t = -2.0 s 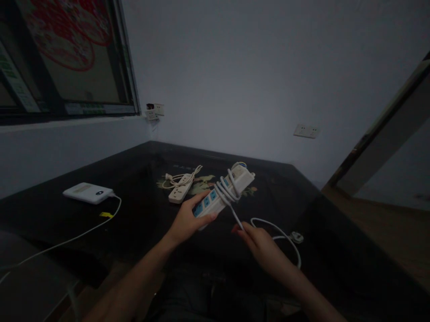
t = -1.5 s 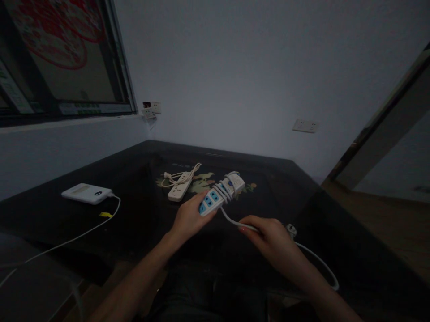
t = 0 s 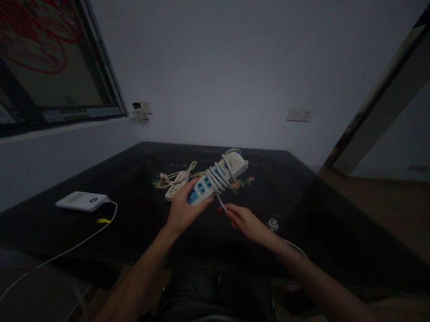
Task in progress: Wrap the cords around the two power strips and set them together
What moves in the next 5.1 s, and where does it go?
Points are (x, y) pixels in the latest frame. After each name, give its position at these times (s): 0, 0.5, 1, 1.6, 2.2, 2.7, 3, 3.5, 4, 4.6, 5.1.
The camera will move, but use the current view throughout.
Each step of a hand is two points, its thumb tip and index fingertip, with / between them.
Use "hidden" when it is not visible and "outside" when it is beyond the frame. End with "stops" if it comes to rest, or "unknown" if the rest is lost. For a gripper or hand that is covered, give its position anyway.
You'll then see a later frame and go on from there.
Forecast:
white power strip with blue sockets: (218, 177) (217, 184) (225, 195) (228, 210) (219, 204) (214, 187) (202, 160) (191, 165) (226, 191) (244, 208) (233, 174)
left hand: (210, 199)/(202, 179) (206, 200)/(203, 183) (213, 211)/(213, 193) (223, 226)/(216, 208) (212, 216)/(207, 203) (206, 199)/(201, 188) (193, 171)/(188, 163) (186, 176)/(179, 169) (213, 198)/(213, 191) (220, 215)/(224, 204) (204, 205)/(215, 176)
right hand: (225, 211)/(219, 213) (237, 220)/(236, 227) (238, 204)/(238, 207) (225, 198)/(224, 202) (257, 200)/(250, 199) (242, 237)/(237, 234) outside (325, 257)/(311, 238) (288, 197)/(278, 189) (255, 166)/(252, 167) (257, 168)/(255, 173)

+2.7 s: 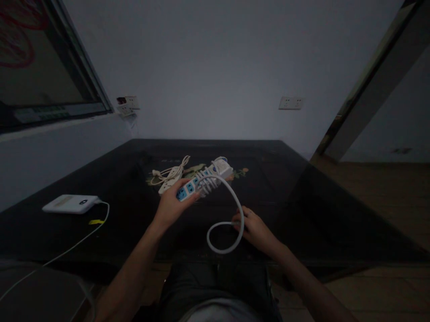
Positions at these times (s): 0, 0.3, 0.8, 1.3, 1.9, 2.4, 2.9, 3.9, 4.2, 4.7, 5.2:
white power strip with blue sockets: (206, 180) (190, 152) (181, 158) (217, 182) (235, 197) (223, 165) (257, 229) (218, 169) (206, 161) (214, 173) (220, 184)
left hand: (198, 192)/(192, 182) (183, 165)/(177, 157) (177, 170)/(169, 164) (205, 191)/(205, 184) (210, 206)/(215, 195) (190, 196)/(203, 168) (224, 250)/(230, 214) (199, 205)/(193, 176) (197, 181)/(192, 169) (205, 193)/(198, 175) (211, 201)/(208, 186)
right hand: (237, 226)/(232, 224) (269, 303)/(257, 306) (313, 238)/(301, 221) (278, 184)/(268, 176) (245, 155)/(243, 157) (248, 158)/(246, 163) (261, 151)/(261, 156) unknown

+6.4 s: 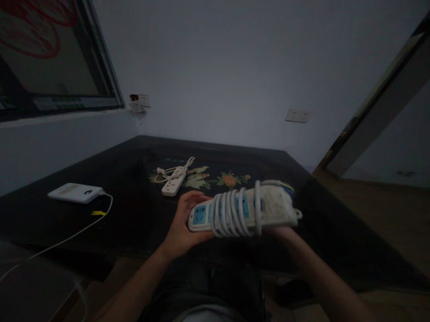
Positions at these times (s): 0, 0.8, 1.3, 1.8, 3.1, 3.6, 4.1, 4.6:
white power strip with blue sockets: (241, 213) (212, 178) (214, 181) (231, 205) (249, 212) (250, 211) (253, 216) (251, 216)
left hand: (217, 235)/(201, 197) (204, 199)/(194, 182) (205, 201)/(197, 184) (219, 222)/(223, 201) (227, 233)/(226, 204) (231, 236)/(229, 207) (234, 239)/(231, 214) (234, 243)/(232, 215)
right hand: (236, 211)/(236, 217) (235, 234)/(228, 229) (241, 255)/(225, 234) (232, 209)/(229, 204) (235, 244)/(232, 227) (234, 234)/(237, 217) (235, 232)/(240, 222) (236, 232)/(241, 221)

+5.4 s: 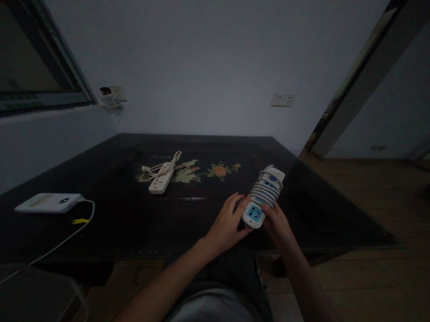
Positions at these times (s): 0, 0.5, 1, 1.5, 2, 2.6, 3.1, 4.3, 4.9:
white power strip with blue sockets: (265, 194) (266, 188) (263, 187) (264, 187) (263, 187) (264, 187) (264, 188) (263, 187) (262, 185)
left hand: (251, 230)/(252, 197) (255, 206)/(264, 191) (259, 203)/(267, 191) (255, 200)/(261, 193) (255, 200)/(261, 194) (252, 199)/(260, 195) (253, 197)/(260, 195) (251, 199)/(258, 189) (251, 199)/(257, 192)
right hand: (260, 204)/(261, 196) (269, 189)/(267, 190) (271, 187)/(268, 186) (273, 186)/(269, 185) (274, 186)/(274, 183) (271, 189)/(272, 183) (273, 187)/(273, 183) (275, 186)/(274, 181) (263, 202)/(268, 183)

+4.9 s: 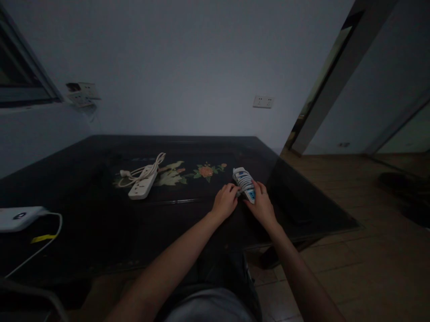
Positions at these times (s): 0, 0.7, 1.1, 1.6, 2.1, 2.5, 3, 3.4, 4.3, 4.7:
plain white power strip: (143, 182) (143, 182) (143, 182) (143, 182) (143, 182) (143, 182) (144, 181) (145, 181) (184, 195) (211, 205)
left hand: (235, 198)/(241, 191) (240, 203)/(246, 189) (245, 207)/(248, 190) (244, 207)/(248, 190) (242, 202)/(247, 189) (230, 187)/(235, 178) (137, 184)/(133, 181) (149, 190)/(133, 179) (191, 214)/(180, 197) (220, 228)/(208, 205)
right hand: (247, 199)/(251, 181) (253, 197)/(257, 183) (253, 198)/(259, 183) (250, 196)/(258, 184) (258, 193)/(260, 184) (260, 193)/(260, 186) (213, 186)/(208, 184) (194, 191)/(188, 192) (196, 186)/(199, 179) (205, 185)/(208, 177)

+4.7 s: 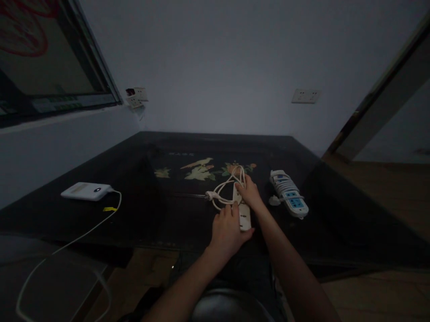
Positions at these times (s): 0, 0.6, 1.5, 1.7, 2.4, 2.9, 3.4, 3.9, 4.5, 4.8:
left hand: (251, 230)/(239, 204) (212, 175)/(215, 176) (209, 204)/(216, 196) (211, 198)/(215, 192) (214, 177)/(214, 172) (210, 172)/(210, 168) (219, 181)/(218, 177) (226, 195)/(228, 199) (222, 189)/(226, 183) (220, 180)/(220, 184)
right hand: (236, 184)/(239, 175) (249, 173)/(245, 173) (244, 181)/(248, 192) (245, 182)/(249, 193) (241, 186)/(240, 189) (241, 190)/(235, 184) (229, 193)/(230, 191) (226, 194)/(228, 192) (231, 193)/(229, 193) (234, 200)/(236, 202)

